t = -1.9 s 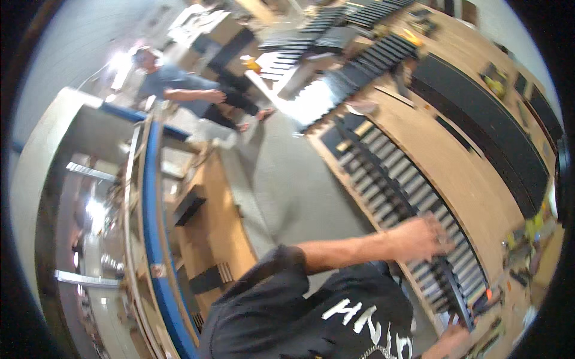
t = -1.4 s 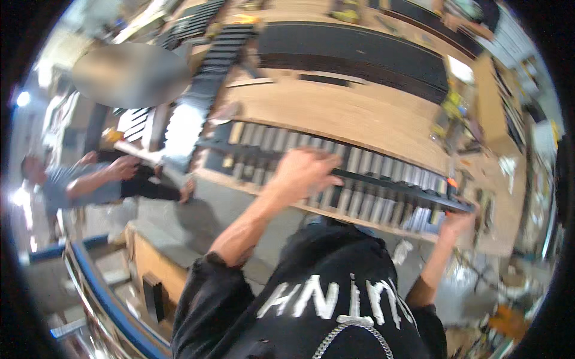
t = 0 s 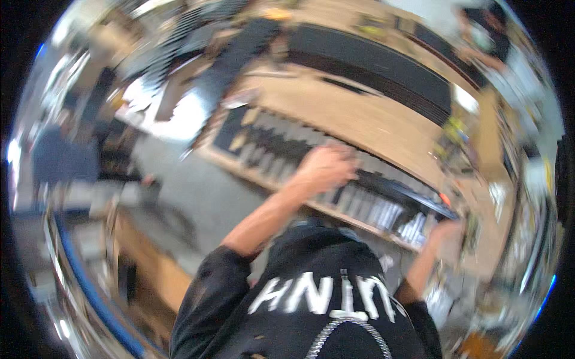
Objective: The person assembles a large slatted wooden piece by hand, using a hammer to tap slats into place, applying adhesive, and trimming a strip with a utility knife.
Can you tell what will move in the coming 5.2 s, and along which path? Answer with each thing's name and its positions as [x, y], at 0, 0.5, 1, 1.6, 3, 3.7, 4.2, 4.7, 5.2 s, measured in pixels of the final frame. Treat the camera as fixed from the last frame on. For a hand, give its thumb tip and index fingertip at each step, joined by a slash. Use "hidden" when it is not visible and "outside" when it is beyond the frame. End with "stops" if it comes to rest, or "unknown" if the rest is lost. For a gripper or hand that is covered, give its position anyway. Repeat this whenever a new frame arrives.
long black slatted panel: [350, 175] [378, 179] [359, 175] [353, 179] [363, 176] [346, 176] stops
claw hammer with black handle: hidden [447, 202] [450, 208] [459, 257] [419, 213] [410, 200] [426, 200] [425, 198] [415, 201]
left hand: [348, 181]/[347, 167] [357, 178]/[365, 161] [356, 175]/[358, 157] [360, 190]/[363, 176] [377, 189]/[395, 175] [390, 196]/[392, 184] stops
right hand: [456, 212]/[449, 200] [451, 215]/[449, 216] [446, 206]/[446, 208] [466, 250]/[463, 246] [409, 224]/[414, 217] [409, 213]/[416, 198] [415, 210]/[427, 190] [417, 209]/[425, 194] [415, 213]/[420, 196]

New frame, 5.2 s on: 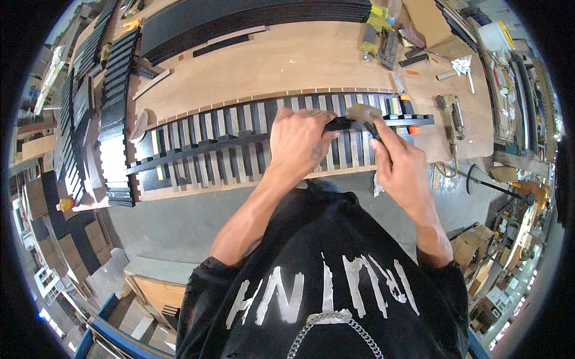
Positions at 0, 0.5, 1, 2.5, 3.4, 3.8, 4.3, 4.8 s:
long black slatted panel: [277, 135] [300, 131] [311, 129] [283, 136] [269, 139] [276, 136] [278, 136] [285, 130]
claw hammer with black handle: [372, 131] [449, 148] [428, 133] [396, 137] [357, 126] [369, 128] [370, 112] [398, 114]
left hand: [335, 136]/[331, 118] [322, 134]/[338, 119] [321, 138]/[324, 126] [334, 137]/[323, 111] [336, 136]/[317, 108] [337, 139]/[316, 106] [333, 138]/[312, 105] [333, 135]/[306, 99]
right hand: [378, 144]/[376, 120] [437, 144]/[443, 139] [418, 134]/[423, 128] [375, 126]/[377, 110] [373, 103]/[368, 87] [357, 113]/[354, 93] [353, 121]/[357, 95] [349, 119]/[363, 101]

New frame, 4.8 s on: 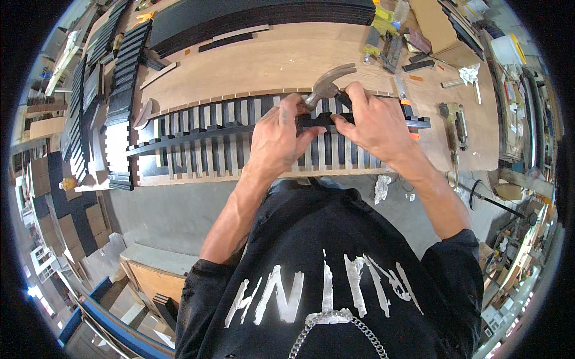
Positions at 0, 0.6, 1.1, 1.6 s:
long black slatted panel: [274, 127] [309, 124] [314, 129] [284, 126]
claw hammer with black handle: [342, 97] [447, 106] [445, 118] [445, 118]
orange and black utility knife: [405, 103] [405, 103] [405, 103] [416, 99]
left hand: [323, 133]/[296, 97] [320, 131]/[308, 116] [297, 117]/[291, 112] [280, 100]/[277, 95]
right hand: [338, 118]/[353, 100] [429, 106]/[434, 107] [389, 100]/[398, 95] [412, 78]/[411, 69]

